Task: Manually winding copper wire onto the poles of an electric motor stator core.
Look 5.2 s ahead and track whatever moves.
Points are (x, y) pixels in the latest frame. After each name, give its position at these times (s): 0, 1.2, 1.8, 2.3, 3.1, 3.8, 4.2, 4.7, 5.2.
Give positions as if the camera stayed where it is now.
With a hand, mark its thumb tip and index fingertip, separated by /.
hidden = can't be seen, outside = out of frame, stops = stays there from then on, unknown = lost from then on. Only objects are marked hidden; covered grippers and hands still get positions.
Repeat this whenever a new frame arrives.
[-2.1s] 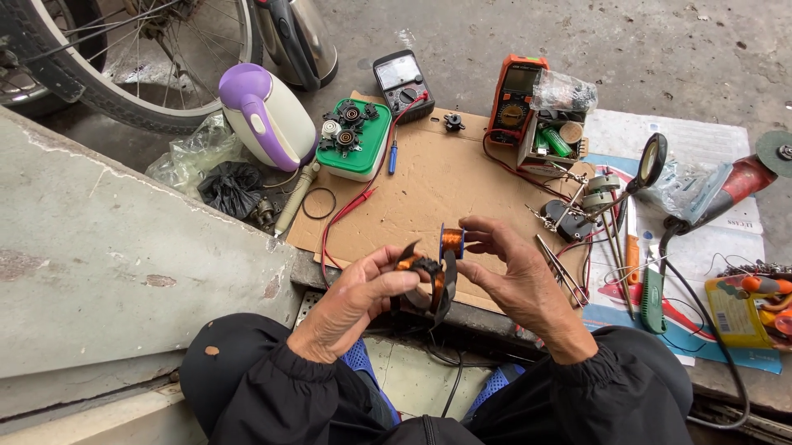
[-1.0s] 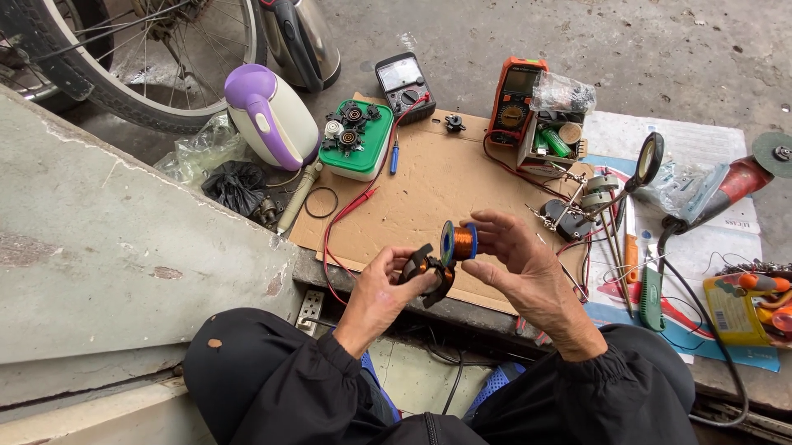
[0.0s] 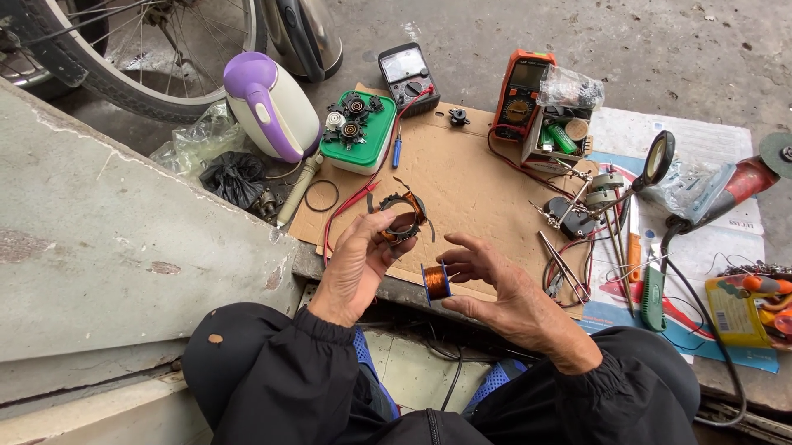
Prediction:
black motor stator core with copper windings: (400, 216) (417, 276) (411, 227) (432, 294) (401, 239) (411, 232) (433, 288) (417, 324) (423, 254)
blue spool of copper wire: (436, 282) (454, 252) (437, 281) (458, 237) (436, 280) (432, 290) (450, 249) (450, 249) (438, 282)
left hand: (389, 215)/(388, 213) (401, 272)/(409, 245) (404, 219)/(397, 214) (432, 301)/(429, 279) (387, 227)/(394, 217) (405, 221)/(394, 219) (435, 290)/(428, 270) (408, 318)/(426, 291) (412, 233)/(421, 224)
right hand: (446, 311)/(450, 235) (452, 275)/(457, 226) (446, 308)/(446, 242) (458, 266)/(469, 211) (442, 301)/(434, 254) (443, 314)/(432, 260) (453, 279)/(461, 221) (451, 273)/(459, 224) (439, 302)/(441, 254)

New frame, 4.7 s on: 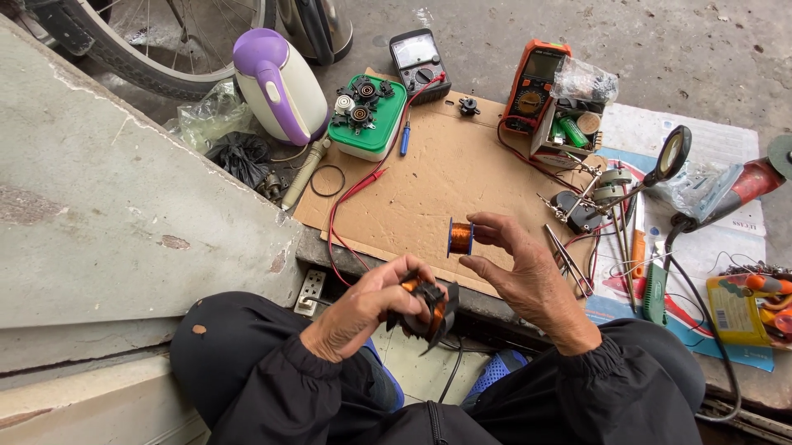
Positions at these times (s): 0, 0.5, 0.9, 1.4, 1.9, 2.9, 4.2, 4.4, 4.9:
black motor stator core with copper windings: (424, 310) (431, 241) (414, 207) (431, 279) (423, 330) (415, 216) (426, 335) (420, 325) (419, 326)
blue spool of copper wire: (460, 237) (446, 270) (430, 297) (467, 238) (452, 241) (447, 278) (455, 249) stops
left hand: (417, 303)/(435, 278) (423, 220)/(430, 212) (411, 195)/(405, 194) (438, 271)/(430, 258) (415, 319)/(435, 305) (406, 209)/(406, 204) (429, 337)/(450, 307) (417, 318)/(440, 288) (429, 314)/(441, 304)
right hand: (460, 262)/(470, 212) (447, 289)/(451, 242) (442, 318)/(451, 282) (469, 269)/(488, 220) (457, 272)/(464, 224) (457, 313)/(456, 253) (462, 278)/(468, 231) (462, 277)/(468, 229) (454, 277)/(459, 236)

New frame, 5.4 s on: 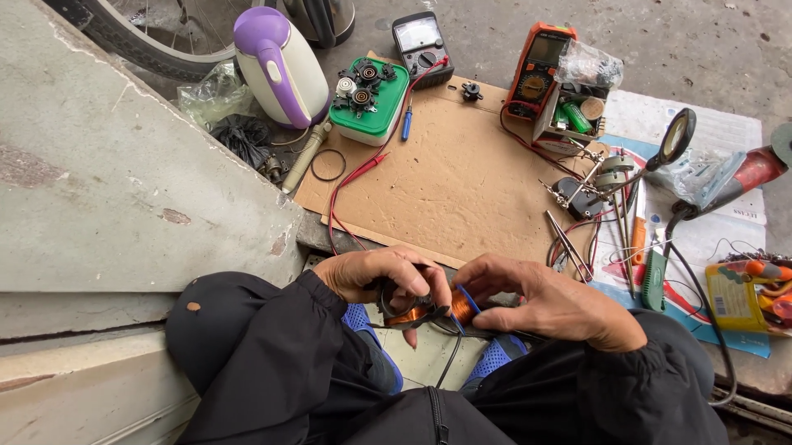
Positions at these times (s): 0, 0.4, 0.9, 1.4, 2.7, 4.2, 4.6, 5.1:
black motor stator core with copper windings: (407, 302) (415, 313) (418, 312) (417, 295) (421, 243) (425, 264) (433, 279) (425, 231)
blue spool of copper wire: (462, 307) (476, 334) (488, 320) (467, 255) (436, 293) (458, 265) (471, 241) (457, 259)
left hand: (417, 291)/(441, 302) (415, 289)/(442, 311) (439, 272)/(445, 294) (398, 243)/(414, 270) (423, 235)/(424, 224) (442, 259)/(429, 255) (449, 301)/(440, 272) (424, 225)/(424, 209)
right hand: (478, 326)/(456, 289) (505, 350)/(473, 303) (518, 313)/(467, 278) (497, 254)/(472, 239) (455, 275)/(447, 285) (472, 265)/(473, 248) (490, 230)/(484, 229) (461, 258)/(467, 239)

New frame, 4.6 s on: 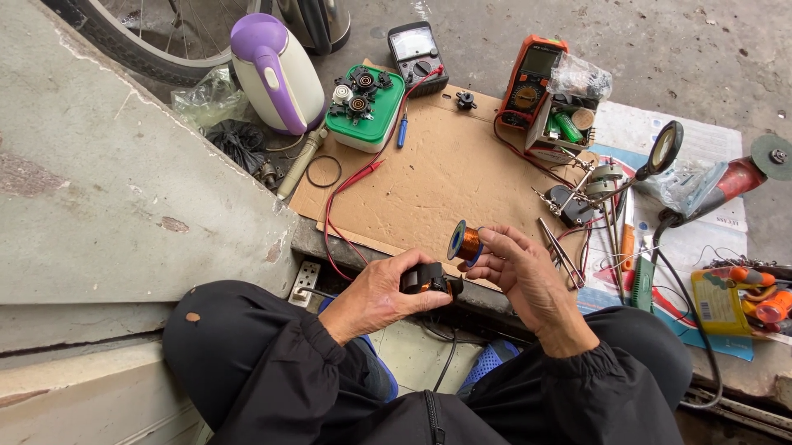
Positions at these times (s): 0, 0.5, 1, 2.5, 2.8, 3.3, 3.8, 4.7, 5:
black motor stator core with copper windings: (429, 281) (422, 233) (456, 170) (472, 131) (471, 168) (490, 200) (466, 138) (472, 202) (470, 151)
blue spool of copper wire: (467, 244) (453, 260) (487, 196) (487, 189) (519, 157) (503, 159) (470, 204) (507, 158) (479, 186)
left hand: (445, 303)/(436, 274) (422, 227)/(422, 211) (469, 178)/(460, 152) (470, 121)/(457, 130) (491, 175)/(471, 152) (488, 198)/(489, 175) (462, 128)/(455, 128) (470, 197)/(476, 181) (465, 139)/(466, 137)
right hand: (486, 233)/(480, 232) (457, 260)/(462, 242) (502, 207)/(504, 172) (502, 194)/(501, 173) (533, 164)/(535, 135) (509, 170)/(516, 140) (477, 218)/(484, 184) (509, 184)/(526, 143) (481, 205)/(492, 161)

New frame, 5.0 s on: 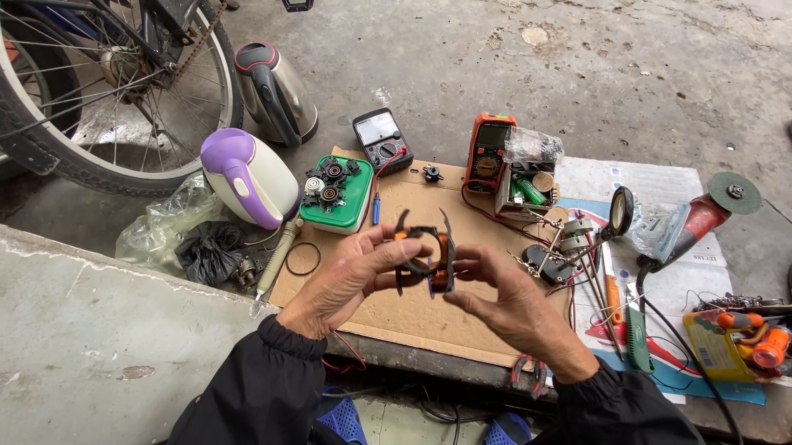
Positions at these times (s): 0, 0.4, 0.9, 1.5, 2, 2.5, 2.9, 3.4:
black motor stator core with copper windings: (423, 252) (404, 238) (437, 314) (411, 253) (404, 255) (436, 313) (422, 280) (389, 231)
blue spool of copper wire: (441, 279) (433, 295) (457, 257) (446, 276) (437, 301) (471, 240) (457, 258) (436, 295)
left hand: (415, 246)/(419, 235) (395, 239)/(393, 228) (438, 322)/(431, 290) (398, 250)/(403, 234) (407, 256)/(392, 238) (434, 320)/(430, 291) (412, 278)/(417, 264) (380, 228)/(373, 228)
right hand: (445, 300)/(450, 250) (444, 326)/(437, 277) (464, 285)/(470, 236) (451, 298)/(456, 254) (448, 327)/(440, 272) (480, 269)/(489, 224) (460, 284)/(470, 243) (448, 316)/(441, 271)

